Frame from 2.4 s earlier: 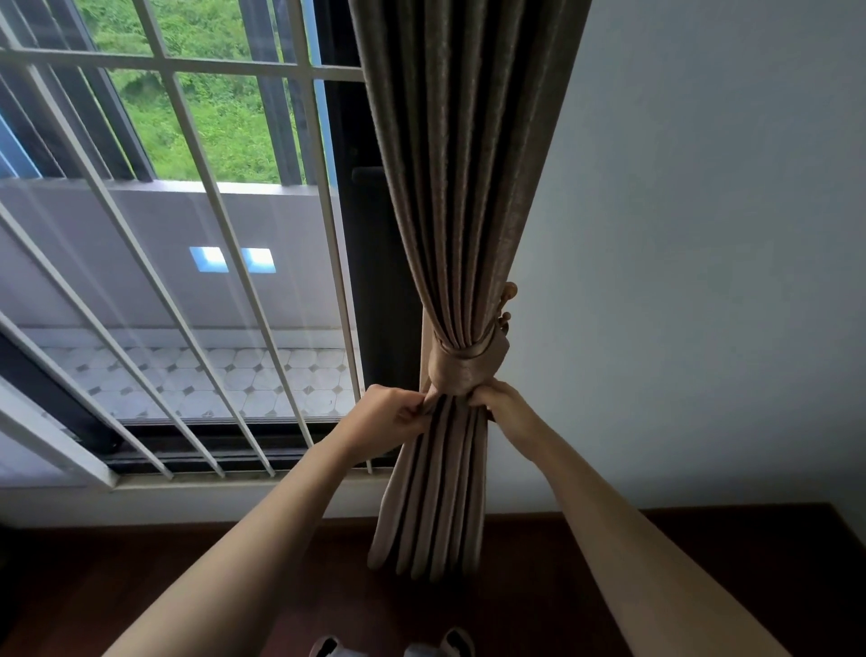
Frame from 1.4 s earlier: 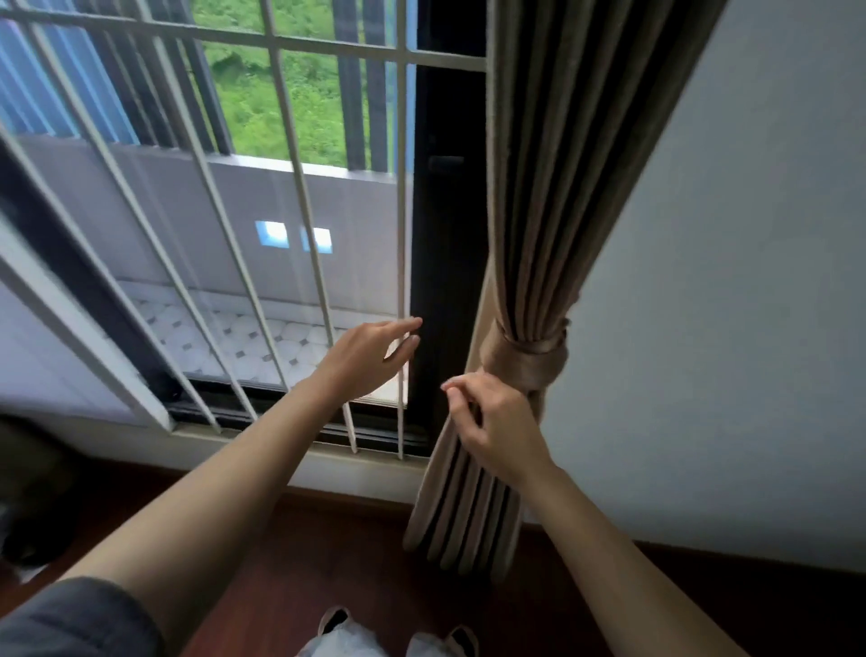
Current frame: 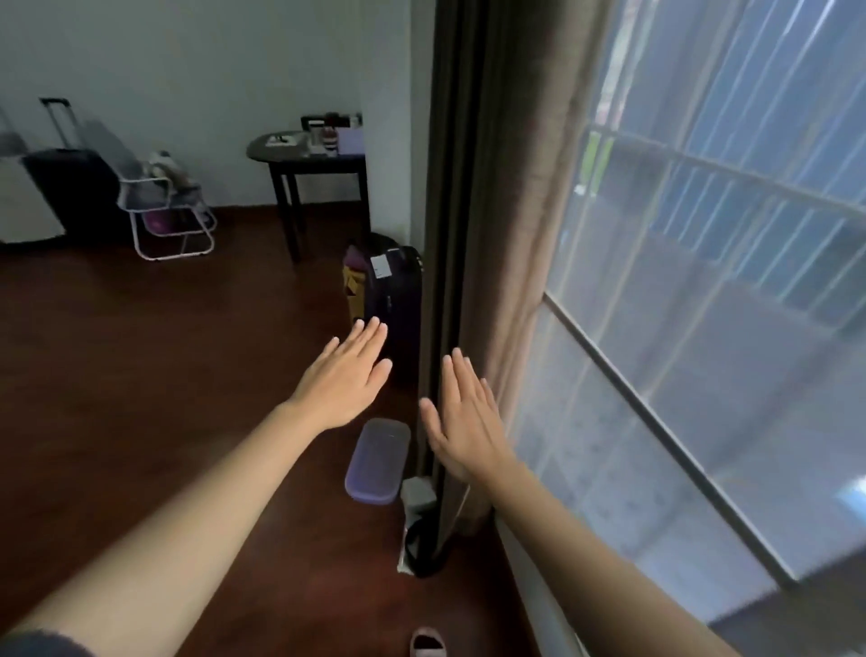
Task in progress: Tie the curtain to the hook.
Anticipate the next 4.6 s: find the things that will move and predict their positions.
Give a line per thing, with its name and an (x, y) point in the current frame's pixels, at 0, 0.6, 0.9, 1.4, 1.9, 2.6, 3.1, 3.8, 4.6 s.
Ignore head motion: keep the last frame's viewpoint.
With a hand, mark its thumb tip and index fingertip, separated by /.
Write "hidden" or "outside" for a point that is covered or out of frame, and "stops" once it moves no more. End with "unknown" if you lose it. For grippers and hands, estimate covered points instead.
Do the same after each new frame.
brown pleated curtain: (494, 244) (494, 244) (494, 244) (500, 241) (508, 256) (496, 262) (515, 251) (518, 250) (523, 234)
left hand: (386, 357)/(380, 319) (343, 260)/(344, 242) (355, 243)/(366, 230) (408, 226)/(426, 212) (425, 225)/(445, 218) (427, 233)/(415, 232) (426, 235)/(413, 229) (436, 211)/(454, 202) (435, 194)/(447, 191)
right hand: (425, 394)/(451, 350) (369, 292)/(394, 277) (367, 284)/(396, 279) (394, 262)/(421, 250) (417, 260)/(450, 250) (396, 276)/(417, 264) (419, 268)/(450, 253) (401, 272)/(427, 266) (463, 208)/(489, 184)

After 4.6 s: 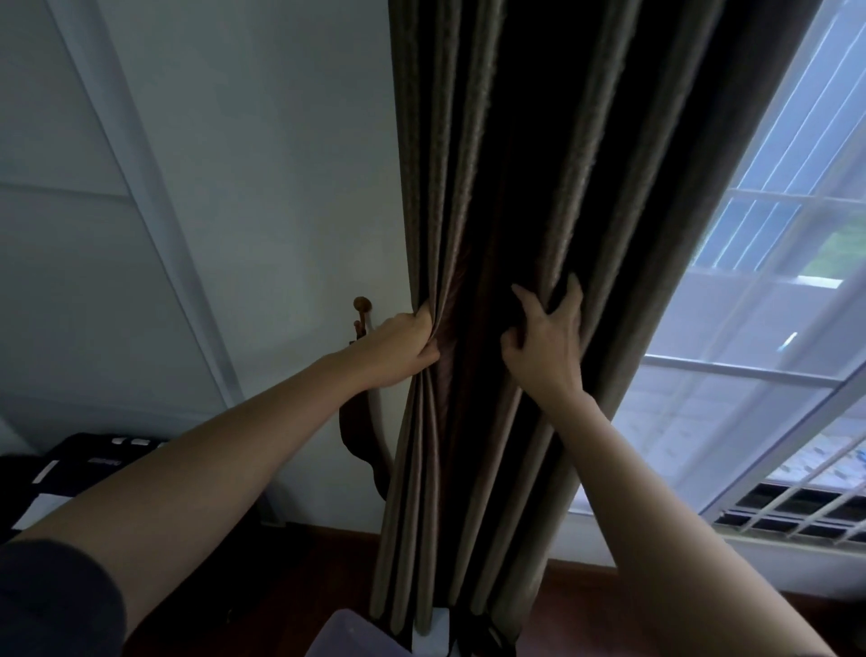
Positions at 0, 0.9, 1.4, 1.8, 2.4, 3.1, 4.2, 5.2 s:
brown pleated curtain: (521, 312) (550, 309) (541, 304) (538, 298) (538, 297) (489, 291) (476, 289) (454, 259)
left hand: (437, 342)/(439, 324) (493, 342)/(479, 305) (466, 329)/(455, 324) (471, 327)/(464, 325) (498, 329)/(480, 319) (479, 334)/(472, 337) (472, 330)/(467, 329) (446, 301)/(439, 287)
right hand: (513, 332)/(519, 286) (456, 436)/(452, 387) (581, 320)/(583, 281) (487, 427)/(476, 376) (466, 464)/(451, 435) (502, 400)/(484, 367) (476, 363)/(479, 340) (492, 303)/(454, 294)

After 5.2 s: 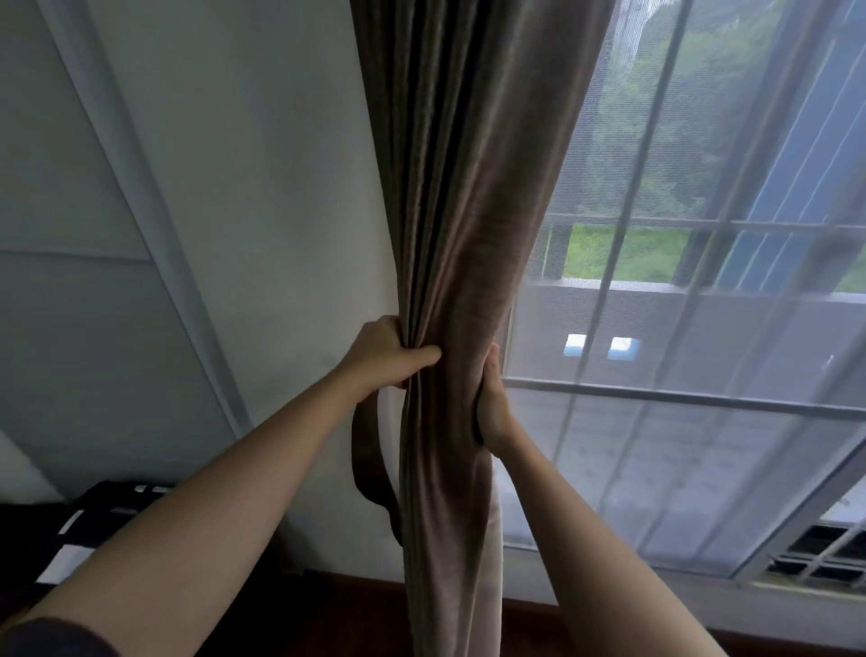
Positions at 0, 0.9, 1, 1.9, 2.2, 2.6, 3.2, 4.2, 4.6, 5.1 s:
brown pleated curtain: (453, 305) (449, 311) (413, 304) (287, 306) (338, 306) (417, 308) (490, 299) (472, 327) (477, 324) (478, 334)
brown fabric tieback: (368, 458) (368, 458) (367, 456) (362, 446) (441, 435) (529, 413) (458, 444) (434, 408) (434, 393) (466, 429)
left hand: (443, 351)/(436, 336) (470, 358)/(448, 336) (436, 348)/(420, 334) (311, 326)/(310, 305) (363, 334)/(360, 318) (444, 335)/(426, 312) (516, 322)/(492, 315) (425, 423)/(433, 397) (430, 364)/(437, 365) (456, 410)/(466, 389)
right hand: (491, 350)/(451, 343) (418, 380)/(402, 371) (397, 369)/(379, 366) (356, 416)/(354, 418) (419, 418)/(424, 411) (502, 393)/(521, 405) (479, 411)/(476, 379) (453, 408)/(473, 386) (454, 411)/(470, 385) (463, 435)/(477, 396)

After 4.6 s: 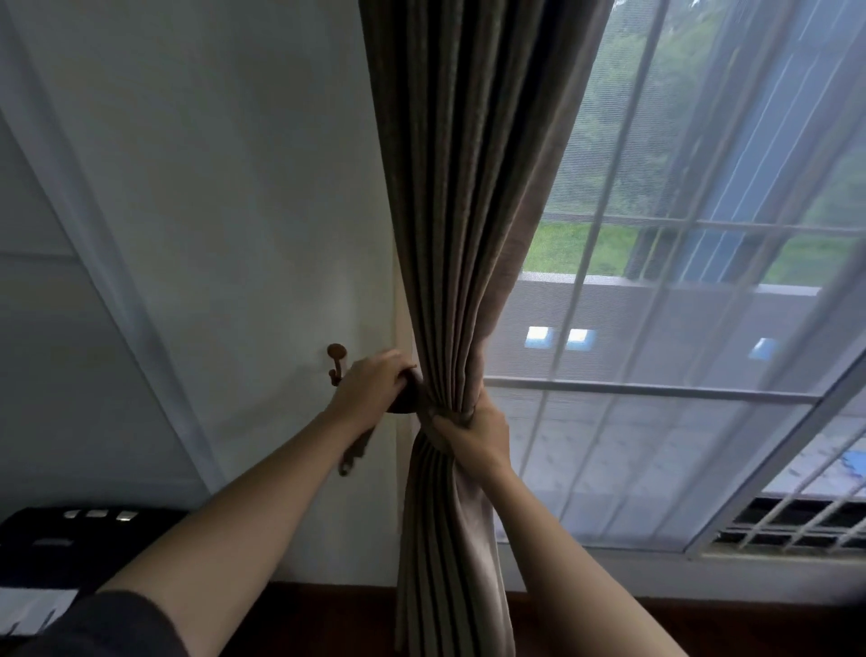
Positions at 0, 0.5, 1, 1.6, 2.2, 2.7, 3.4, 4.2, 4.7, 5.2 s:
brown pleated curtain: (453, 325) (455, 335) (452, 338) (447, 338) (453, 336) (448, 330) (444, 342) (441, 352) (446, 341) (448, 340)
brown fabric tieback: (413, 400) (448, 437) (453, 442) (440, 441) (443, 429) (443, 419) (438, 435) (436, 438) (439, 417) (443, 412)
left hand: (405, 368)/(410, 368) (434, 415)/(444, 393) (447, 439)/(456, 417) (422, 406)/(436, 411) (435, 398)/(440, 404) (416, 383)/(418, 389) (420, 407)/(432, 413) (430, 428)/(433, 447) (456, 448)/(443, 450) (440, 443)/(438, 441)
right hand: (432, 417)/(447, 388) (443, 441)/(454, 399) (482, 436)/(454, 392) (474, 436)/(471, 415) (463, 413)/(488, 386) (479, 406)/(492, 410) (494, 425)/(492, 421) (461, 502)/(452, 470) (476, 504)/(481, 467) (489, 498)/(477, 460)

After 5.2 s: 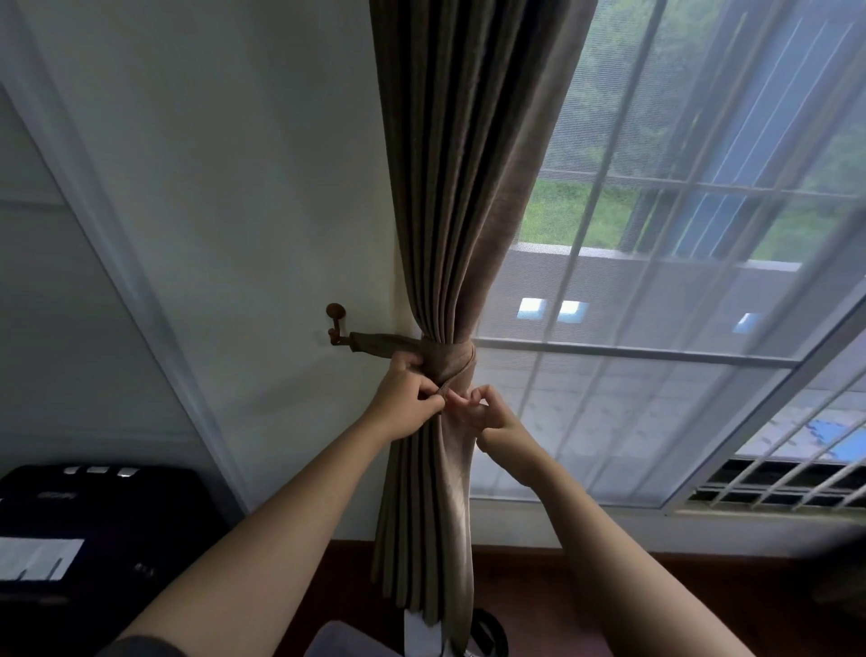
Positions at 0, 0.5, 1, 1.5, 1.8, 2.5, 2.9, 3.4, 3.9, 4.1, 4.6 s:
brown pleated curtain: (449, 298) (445, 280) (444, 283) (427, 286) (414, 280) (410, 288) (408, 289) (413, 301) (385, 311) (386, 308) (401, 309)
brown fabric tieback: (447, 360) (426, 356) (415, 357) (398, 346) (386, 336) (378, 341) (378, 340) (377, 351) stops
left hand: (441, 397)/(438, 396) (417, 378)/(422, 376) (395, 412)/(403, 412) (339, 348)/(347, 341) (331, 324)/(330, 323) (330, 335)/(338, 328) (340, 343)/(336, 336) (359, 394)/(376, 375) (362, 422)/(369, 412) (375, 428)/(370, 409) (353, 400)/(361, 396)
right hand: (487, 448)/(476, 412) (419, 331)/(465, 292) (425, 325)/(453, 283) (380, 356)/(427, 322) (366, 339)/(406, 324) (359, 339)/(407, 323) (362, 355)/(410, 320) (383, 396)/(422, 359) (398, 397)/(393, 369) (407, 394)/(394, 370) (393, 393)/(401, 375)

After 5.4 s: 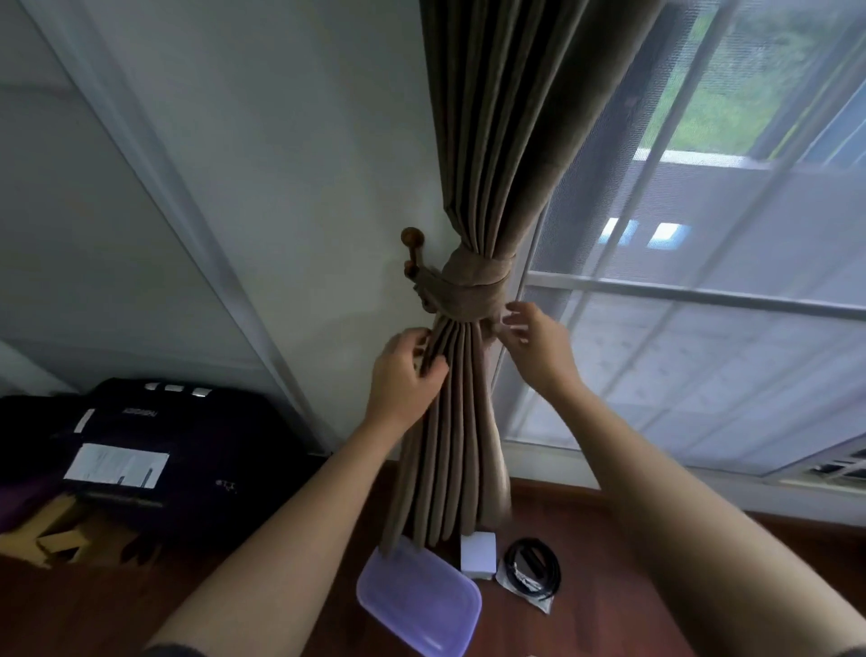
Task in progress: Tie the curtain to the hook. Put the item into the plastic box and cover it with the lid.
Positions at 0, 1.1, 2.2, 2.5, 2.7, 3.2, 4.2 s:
brown pleated curtain: (487, 230) (490, 233) (403, 367) stops
purple plastic box with lid: (418, 599) (418, 599) (418, 599) (418, 599) (418, 599) (418, 599) outside
left hand: (436, 356)/(434, 342) (442, 343)/(438, 341) (425, 491)/(416, 478) (478, 626)/(460, 609) outside/(449, 653) (403, 637)/(383, 652) (496, 644)/(480, 616)
right hand: (498, 323)/(504, 315) (498, 329)/(499, 314) (545, 495)/(545, 483) (573, 614)/(570, 592) (564, 644)/(561, 634) (470, 612)/(492, 608) outside

